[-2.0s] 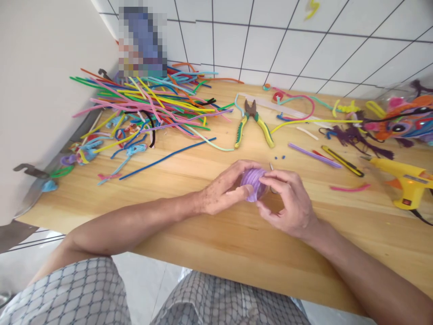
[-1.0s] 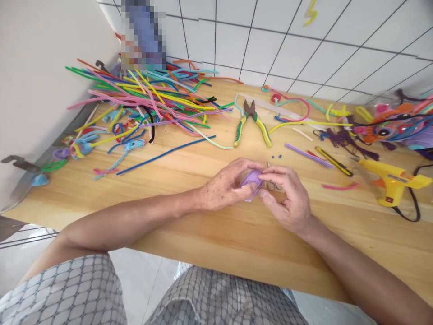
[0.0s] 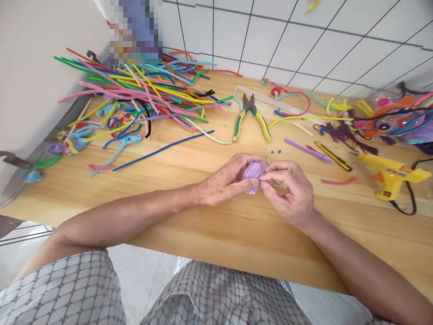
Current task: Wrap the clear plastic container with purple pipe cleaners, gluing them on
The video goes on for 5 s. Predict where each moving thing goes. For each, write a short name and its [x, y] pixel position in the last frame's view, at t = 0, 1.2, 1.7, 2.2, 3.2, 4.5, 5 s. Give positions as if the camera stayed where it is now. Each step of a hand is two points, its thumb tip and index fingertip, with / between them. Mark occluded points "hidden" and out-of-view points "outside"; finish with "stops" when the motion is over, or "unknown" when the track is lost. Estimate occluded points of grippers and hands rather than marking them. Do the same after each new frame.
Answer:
right hand: [263, 180]/[259, 179] [264, 179]/[263, 182] [274, 172]/[273, 176] [292, 156]/[292, 160] [294, 166]/[300, 164] [295, 168]/[302, 168] [394, 135]/[398, 138]

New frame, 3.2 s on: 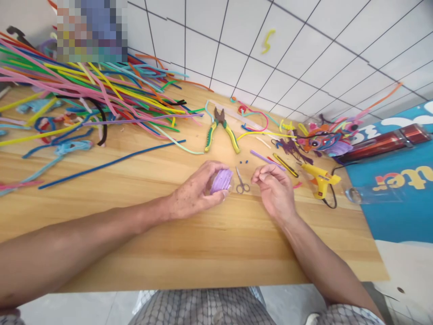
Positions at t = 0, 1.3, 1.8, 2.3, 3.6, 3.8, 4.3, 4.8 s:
yellow hot glue gun: [321, 177] [321, 177] [321, 177] [321, 177] hidden [309, 164] [271, 177] [264, 179]
left hand: [224, 193]/[230, 172] [224, 193]/[230, 171] [224, 193]/[230, 172] [224, 193]/[230, 172] [224, 190]/[227, 167] stops
right hand: [257, 176]/[262, 174] [258, 177]/[263, 177] [318, 153]/[321, 155] [316, 155]/[306, 163] unknown

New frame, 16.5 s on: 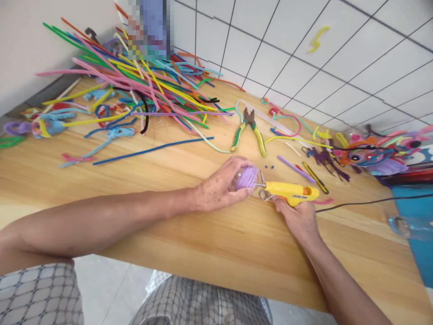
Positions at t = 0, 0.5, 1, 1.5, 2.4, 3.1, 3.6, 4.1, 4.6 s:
right hand: [272, 195]/[280, 208] [274, 195]/[281, 206] [274, 195]/[278, 204] [275, 195]/[278, 205] [279, 197]/[283, 210] [276, 193]/[275, 198] [277, 196]/[279, 204] [274, 194]/[275, 198] [276, 195]/[275, 193]

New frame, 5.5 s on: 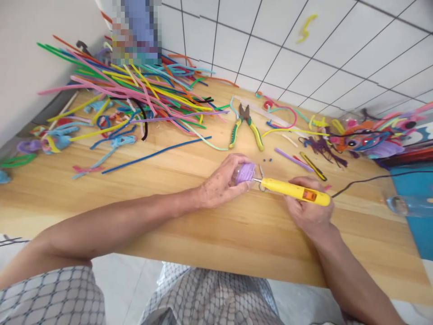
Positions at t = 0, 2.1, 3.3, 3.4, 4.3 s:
yellow hot glue gun: [296, 190] [359, 186] [370, 187] stops
small metal scissors: [262, 181] [262, 181] [272, 175] [271, 175] [264, 183]
left hand: [250, 185]/[252, 165] [246, 188]/[250, 168] [246, 183]/[250, 160] [246, 182]/[249, 160] [249, 181]/[248, 157]
right hand: [285, 188]/[288, 183] [352, 188]/[363, 187] [268, 175]/[267, 174] [268, 175]/[264, 170] [254, 181]/[254, 186]

